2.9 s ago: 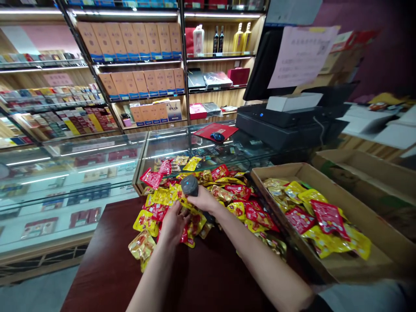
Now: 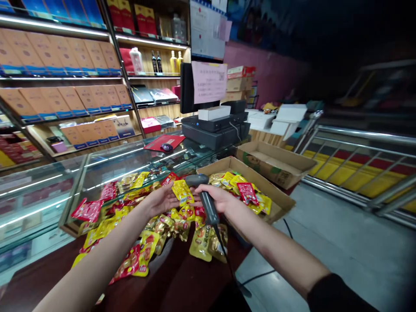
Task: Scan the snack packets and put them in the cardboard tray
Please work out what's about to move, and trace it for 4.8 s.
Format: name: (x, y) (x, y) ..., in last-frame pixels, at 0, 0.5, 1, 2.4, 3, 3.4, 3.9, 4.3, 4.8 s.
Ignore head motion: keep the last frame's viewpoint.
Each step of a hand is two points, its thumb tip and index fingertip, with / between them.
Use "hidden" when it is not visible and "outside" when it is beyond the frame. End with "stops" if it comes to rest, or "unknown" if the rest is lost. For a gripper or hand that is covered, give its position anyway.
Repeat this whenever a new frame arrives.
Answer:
handheld barcode scanner: (203, 194) (264, 179) (209, 199) (180, 227) (199, 254) (194, 254) (198, 254) (197, 254) (200, 249)
yellow snack packet: (183, 192) (235, 182) (237, 187) stops
yellow snack packet: hidden hidden hidden (154, 219) (178, 212) stops
left hand: (175, 183)/(182, 188) (223, 164)/(230, 172) (152, 189)/(161, 191) (157, 217)/(156, 212) (182, 212)/(179, 208) (183, 212)/(181, 207) (183, 212)/(182, 207) (184, 213)/(182, 208) (184, 213)/(181, 211)
right hand: (196, 192)/(193, 189) (255, 175)/(250, 173) (201, 199)/(194, 193) (171, 235)/(172, 232) (188, 262)/(192, 267) (184, 264)/(188, 269) (187, 263)/(192, 269) (187, 263)/(191, 269) (190, 256)/(190, 257)

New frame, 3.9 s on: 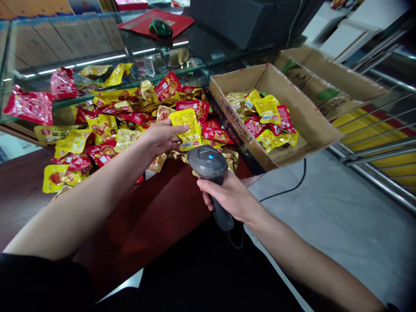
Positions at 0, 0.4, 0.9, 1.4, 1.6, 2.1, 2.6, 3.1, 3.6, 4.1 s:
handheld barcode scanner: (212, 174) (211, 175) (217, 169) (308, 89) outside (291, 61) (155, 90) (168, 108) (200, 118) (203, 149)
yellow snack packet: (187, 128) (187, 128) (187, 130) (245, 82) (359, 18) hidden hidden hidden hidden hidden
gold snack packet: hidden hidden hidden hidden hidden hidden hidden (134, 95) (170, 121) (171, 116)
left hand: (190, 128)/(188, 123) (191, 129)/(187, 124) (191, 130)/(186, 127) (234, 80)/(245, 73) outside (195, 89)/(194, 90) (117, 100)/(117, 97) (130, 111)/(118, 108) (159, 109)/(160, 109) (170, 107)/(164, 106)
right hand: (196, 182)/(202, 188) (196, 182)/(200, 189) (202, 176)/(201, 177) (286, 88)/(282, 83) outside (270, 57)/(267, 45) (139, 87)/(141, 88) (153, 101)/(154, 100) (190, 117)/(185, 112) (187, 162)/(189, 164)

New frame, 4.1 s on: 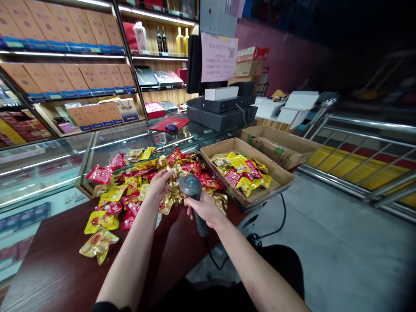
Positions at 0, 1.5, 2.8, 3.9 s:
handheld barcode scanner: (193, 193) (191, 202) (172, 181) (179, 173)
gold snack packet: (176, 176) (178, 177) (156, 156) (155, 161)
left hand: (176, 172)/(173, 170) (177, 174)/(173, 172) (155, 152)/(150, 151) (154, 155)/(148, 154)
right hand: (184, 202)/(186, 203) (181, 210)/(187, 216) (162, 189)/(167, 194) (166, 180)/(167, 177)

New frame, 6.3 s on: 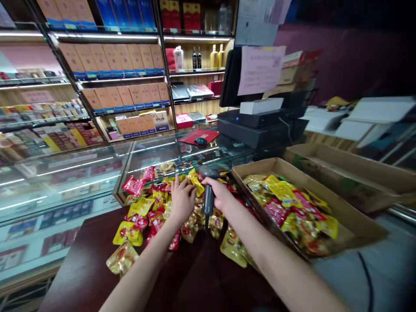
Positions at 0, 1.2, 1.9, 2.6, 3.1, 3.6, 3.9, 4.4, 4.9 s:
handheld barcode scanner: (209, 185) (212, 227) (212, 230) (242, 209) (335, 185) (271, 179) (229, 193) (223, 204) (229, 213)
yellow snack packet: (196, 182) (198, 182) (197, 183) (210, 191) (285, 181) (282, 187) (281, 191) stops
left hand: (195, 190)/(198, 188) (201, 187)/(195, 187) (199, 187)/(192, 189) (213, 194)/(207, 194) (287, 170)/(284, 173) (214, 167)/(211, 166) (197, 188)/(195, 184) (205, 192)/(203, 188) (218, 207)/(204, 192)
right hand: (203, 182)/(203, 180) (202, 236)/(204, 236) (200, 235)/(204, 243) (229, 208)/(228, 202) (318, 178)/(315, 174) (259, 175)/(256, 171) (219, 188)/(218, 186) (216, 197)/(217, 197) (223, 202)/(223, 204)

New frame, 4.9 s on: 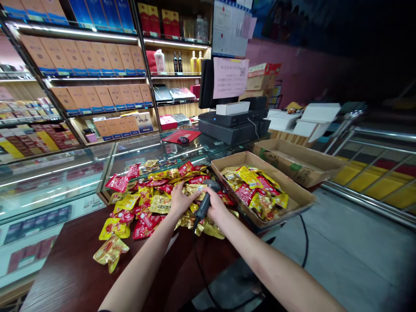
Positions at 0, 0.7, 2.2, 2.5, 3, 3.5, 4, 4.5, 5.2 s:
handheld barcode scanner: (207, 198) (205, 199) (219, 192) (245, 174) (249, 171) (202, 208) (196, 202) (197, 199) (206, 216)
gold snack packet: (194, 191) (185, 182) (200, 191) (227, 176) hidden hidden hidden hidden hidden
gold snack packet: hidden hidden hidden hidden hidden (179, 217) (174, 205) (175, 202) (187, 187)
left hand: (198, 194)/(186, 183) (184, 176)/(181, 176) (203, 186)/(198, 186) (224, 169)/(224, 171) (218, 166)/(217, 168) (181, 218)/(179, 211) (172, 211)/(174, 205) (179, 198)/(175, 197) (192, 185)/(187, 185)
right hand: (202, 189)/(202, 190) (197, 196)/(198, 196) (211, 191)/(209, 189) (237, 170)/(239, 169) (241, 169)/(239, 166) (193, 209)/(194, 208) (189, 201)/(188, 197) (191, 197)/(188, 192) (195, 221)/(198, 225)

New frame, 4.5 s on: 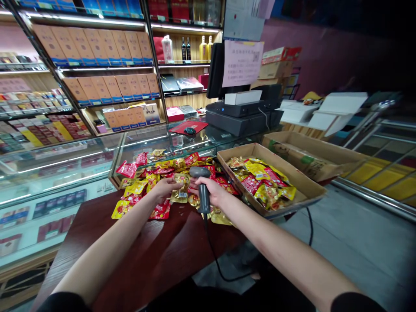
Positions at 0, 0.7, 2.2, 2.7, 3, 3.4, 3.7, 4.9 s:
handheld barcode scanner: (203, 185) (211, 201) (229, 185) (296, 150) (261, 163) (218, 194) (213, 195) (199, 176)
gold snack packet: (181, 188) (193, 175) (205, 175) (264, 158) hidden hidden hidden hidden
gold snack packet: hidden (199, 208) (199, 208) (199, 208) (199, 208) (199, 205) (198, 207) (190, 160)
left hand: (185, 184)/(182, 184) (198, 172)/(193, 173) (207, 171)/(206, 170) (258, 145)/(257, 143) (224, 161)/(224, 159) (188, 201)/(189, 200) (187, 202)/(189, 203) (193, 163)/(190, 162)
right hand: (196, 183)/(194, 179) (200, 205)/(202, 209) (219, 187)/(218, 184) (283, 149)/(283, 145) (250, 164)/(247, 160) (210, 197)/(209, 194) (206, 198)/(205, 195) (189, 178)/(191, 183)

